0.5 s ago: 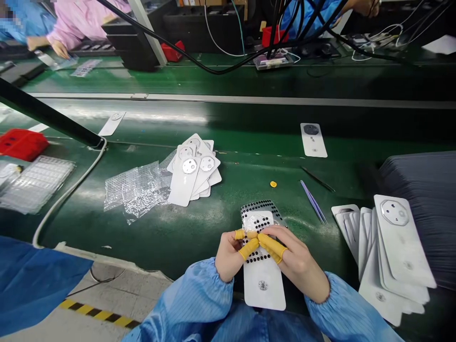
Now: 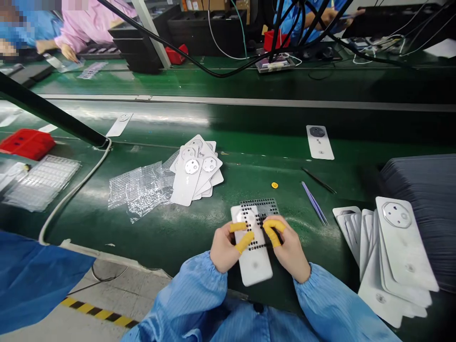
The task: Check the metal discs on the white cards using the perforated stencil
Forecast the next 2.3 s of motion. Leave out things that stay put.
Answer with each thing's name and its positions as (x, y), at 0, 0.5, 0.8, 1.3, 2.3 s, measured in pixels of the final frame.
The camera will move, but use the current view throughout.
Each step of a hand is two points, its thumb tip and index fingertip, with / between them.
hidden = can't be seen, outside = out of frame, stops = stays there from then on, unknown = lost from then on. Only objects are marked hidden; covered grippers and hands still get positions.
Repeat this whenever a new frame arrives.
white phone back cover with round metal disc: (251, 244) (260, 256) (271, 266) (276, 267) (284, 265)
left hand: (249, 232)/(246, 225) (260, 257)/(258, 231) (271, 265)/(278, 262) (276, 271)/(283, 254) (289, 248)/(284, 238)
right hand: (269, 230)/(263, 228) (281, 242)/(281, 236) (282, 251)/(274, 238) (287, 267)/(277, 247) (290, 254)/(295, 224)

